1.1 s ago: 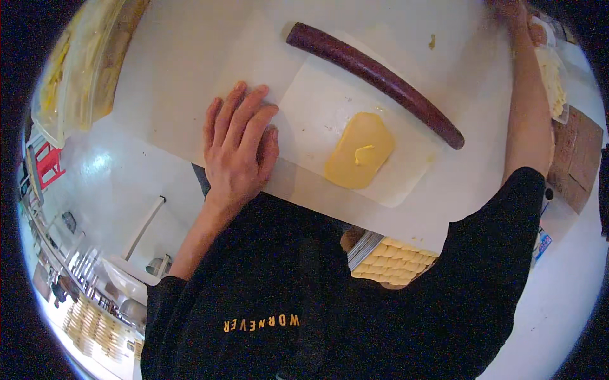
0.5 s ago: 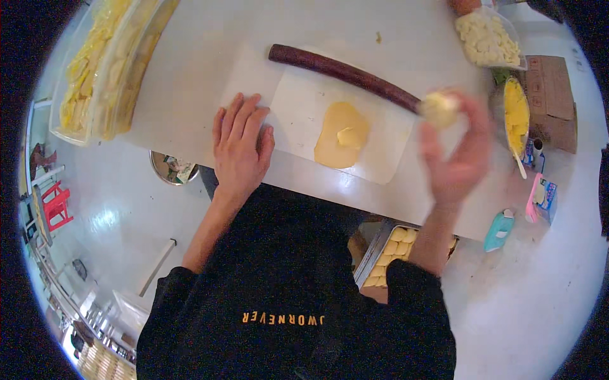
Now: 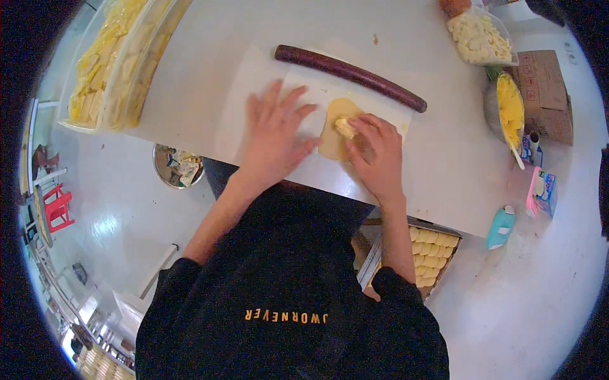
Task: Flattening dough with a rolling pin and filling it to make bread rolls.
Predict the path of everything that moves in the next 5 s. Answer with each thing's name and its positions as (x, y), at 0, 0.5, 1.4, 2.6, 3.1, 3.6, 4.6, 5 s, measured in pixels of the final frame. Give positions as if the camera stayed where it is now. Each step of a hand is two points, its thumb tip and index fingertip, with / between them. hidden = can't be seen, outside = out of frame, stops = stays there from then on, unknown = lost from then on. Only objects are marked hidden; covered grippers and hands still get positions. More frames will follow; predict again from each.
dark wooden rolling pin: (353, 74) (353, 74) (353, 74) (353, 74) (357, 71) (359, 93) (357, 78) (357, 78)
yellow dough piece: (339, 131) (346, 125) (344, 121) (356, 132) (345, 144) (339, 137) (334, 133) (339, 142)
left hand: (309, 134)/(308, 109) (323, 163)/(330, 143) (336, 138)/(333, 117) (351, 131)/(361, 102) (348, 158)/(343, 132) (360, 108)/(352, 70) (334, 151)/(335, 113) (326, 152)/(347, 129)
right hand: (352, 145)/(355, 121) (341, 161)/(342, 149) (360, 113)/(358, 107) (375, 134)/(379, 130) (401, 105)/(412, 94) (383, 125)/(392, 107) (351, 120)/(356, 108) (335, 184)/(329, 171)

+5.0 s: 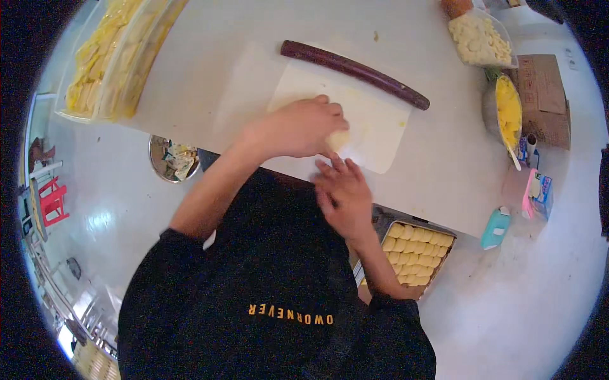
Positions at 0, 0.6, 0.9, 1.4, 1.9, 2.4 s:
dark wooden rolling pin: (358, 69) (358, 69) (357, 77) (346, 120) (345, 124) (355, 80)
left hand: (323, 147)/(345, 124) (345, 131)/(339, 105) (333, 69)/(344, 47) (330, 111)/(321, 86) (337, 113)/(330, 81) (332, 150)/(336, 142)
right hand: (331, 179)/(326, 166) (350, 117)/(353, 97) (314, 117)/(334, 83) (383, 100)/(386, 85) (389, 105)/(390, 89) (350, 150)/(352, 139)

